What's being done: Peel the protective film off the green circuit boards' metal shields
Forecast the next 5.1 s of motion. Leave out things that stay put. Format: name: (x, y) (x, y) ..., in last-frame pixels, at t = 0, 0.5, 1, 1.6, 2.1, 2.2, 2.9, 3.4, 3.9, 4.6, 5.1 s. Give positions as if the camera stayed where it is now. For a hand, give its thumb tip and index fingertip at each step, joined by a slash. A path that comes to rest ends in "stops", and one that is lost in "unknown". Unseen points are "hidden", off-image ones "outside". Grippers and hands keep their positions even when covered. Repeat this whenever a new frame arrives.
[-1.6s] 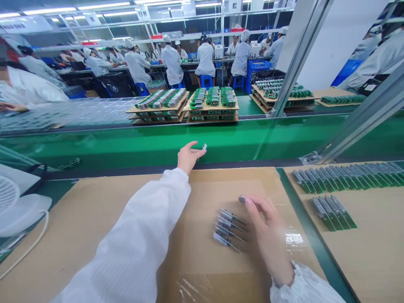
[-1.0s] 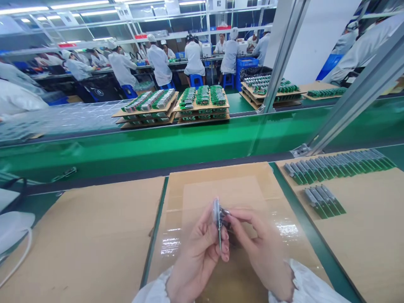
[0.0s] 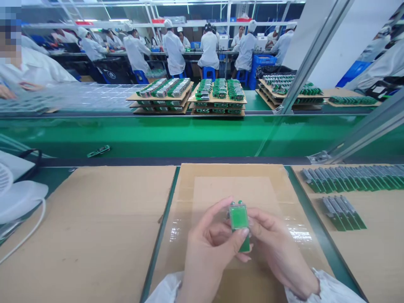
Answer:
silver coin cell battery: hidden hidden (248, 206) (244, 202) (245, 198) (245, 198) (243, 199) (242, 200) (239, 203) (240, 204) (251, 194)
green circuit board with silver shield: (240, 225) (240, 225) (217, 225) (228, 276) (239, 277) (235, 268) (237, 253) (238, 247) (235, 248) (231, 245) (230, 244)
green circuit board with silver shield: (98, 151) (98, 151) (98, 151) (98, 151) (98, 151) (98, 151) (98, 151) (98, 151) (98, 151) (98, 151) (210, 148)
left hand: (246, 229)/(229, 200) (248, 229)/(231, 199) (226, 232)/(212, 217) (223, 264)/(233, 271) (238, 269)/(240, 273) (235, 264)/(239, 268) (221, 249)/(236, 247) (220, 249)/(231, 251) (220, 245)/(228, 241) (220, 244)/(224, 235) (212, 148)/(210, 143)
right hand: (246, 216)/(233, 213) (245, 217)/(233, 214) (255, 212)/(247, 210) (253, 204)/(244, 202) (250, 198)/(244, 198) (250, 198)/(244, 197) (247, 198)/(241, 199) (246, 199)/(241, 201) (243, 202)/(238, 202) (243, 201)/(239, 203) (256, 196)/(250, 194)

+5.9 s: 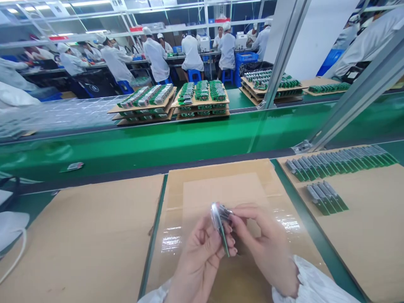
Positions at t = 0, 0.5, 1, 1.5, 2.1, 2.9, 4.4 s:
silver coin cell battery: (230, 212) (227, 216) hidden hidden hidden (238, 199) (236, 194)
green circuit board with silver shield: (220, 226) (219, 225) (219, 226) (201, 234) (198, 257) (211, 278) hidden
left hand: (221, 226)/(221, 208) (221, 229)/(218, 205) (226, 231)/(214, 202) (226, 234)/(215, 205) (224, 246)/(219, 211) (208, 267)/(216, 282) (297, 211)/(293, 192)
right hand: (235, 219)/(230, 217) (233, 224)/(227, 223) (233, 219)/(226, 226) (228, 222)/(220, 222) (234, 221)/(228, 223) (237, 200)/(237, 194) unknown

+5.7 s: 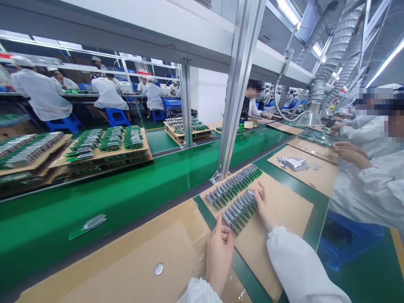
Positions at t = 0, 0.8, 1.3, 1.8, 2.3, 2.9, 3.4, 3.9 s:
silver coin cell battery: (158, 269) (158, 269) (154, 281) outside hidden hidden hidden hidden
green circuit board with silver shield: (88, 226) (119, 218) outside outside outside outside outside outside
left hand: (227, 232)/(221, 213) (125, 207)/(124, 203) outside/(125, 291) outside/(129, 297) outside/(130, 294) outside outside outside
right hand: (254, 190)/(257, 182) (174, 270)/(168, 273) (154, 282)/(155, 287) outside outside outside outside outside

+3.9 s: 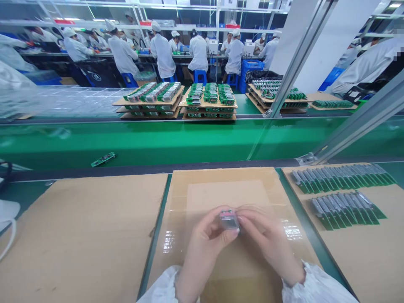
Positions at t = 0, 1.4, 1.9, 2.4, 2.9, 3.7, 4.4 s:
silver coin cell battery: hidden (244, 200) (247, 198) (246, 201) (237, 217) (240, 210) (243, 204)
green circuit board with silver shield: (103, 159) (103, 159) (148, 155) (253, 209) hidden hidden (212, 216)
left hand: (240, 227)/(233, 209) (218, 228)/(220, 202) (156, 145)/(152, 143) (217, 200)/(221, 190) (232, 226)/(232, 202) (242, 230)/(225, 202) (217, 216)/(204, 201)
right hand: (239, 218)/(231, 218) (249, 199)/(245, 201) (251, 200)/(246, 198) (250, 208)/(245, 203) (242, 226)/(236, 224) (242, 223)/(227, 221) (247, 210)/(242, 208)

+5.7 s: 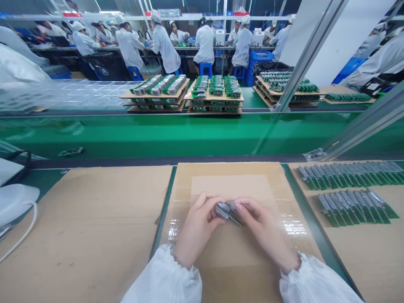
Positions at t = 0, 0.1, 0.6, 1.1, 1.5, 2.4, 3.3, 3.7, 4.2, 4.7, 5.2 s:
silver coin cell battery: (232, 205) (232, 205) (234, 203) (234, 204) (233, 204) (234, 204) (237, 202) (240, 199) (244, 194) (245, 199) (240, 206)
green circuit board with silver shield: (71, 151) (71, 151) (71, 151) (71, 151) (71, 151) (71, 151) (71, 151) (71, 151) (160, 140) hidden (276, 206)
left hand: (222, 219)/(228, 205) (222, 219)/(228, 205) (227, 220)/(230, 206) (227, 220)/(230, 206) (227, 220)/(230, 206) (227, 220)/(230, 206) (228, 226)/(230, 203) (187, 186)/(187, 172) (167, 140)/(167, 138) (232, 207)/(238, 197) (239, 218)/(232, 192)
right hand: (237, 205)/(231, 208) (238, 204)/(231, 207) (238, 203)/(233, 206) (238, 203)/(233, 206) (238, 203)/(233, 206) (238, 203)/(233, 206) (240, 202)/(235, 204) (243, 199)/(239, 201) (249, 194)/(243, 195) (250, 204)/(243, 202) (245, 213)/(238, 213)

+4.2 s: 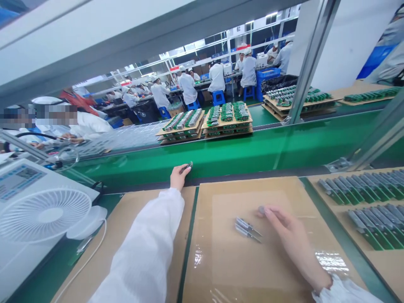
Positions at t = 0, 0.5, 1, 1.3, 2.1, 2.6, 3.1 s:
silver coin cell battery: (261, 210) (260, 213) (256, 220) hidden hidden hidden (264, 212)
green circuit board with silver shield: (186, 167) (252, 209) (254, 216) (254, 217) (241, 215) (242, 218) (219, 211)
left hand: (191, 164)/(191, 163) (247, 220)/(252, 211) (254, 230)/(248, 207) (258, 230)/(246, 206) (262, 237)/(249, 211) (262, 236)/(248, 209) (236, 218)/(222, 207)
right hand: (266, 209)/(261, 211) (264, 218)/(259, 217) (260, 226)/(255, 227) (263, 226)/(257, 230) (260, 224)/(248, 225) (259, 223)/(252, 225) (268, 214)/(266, 214)

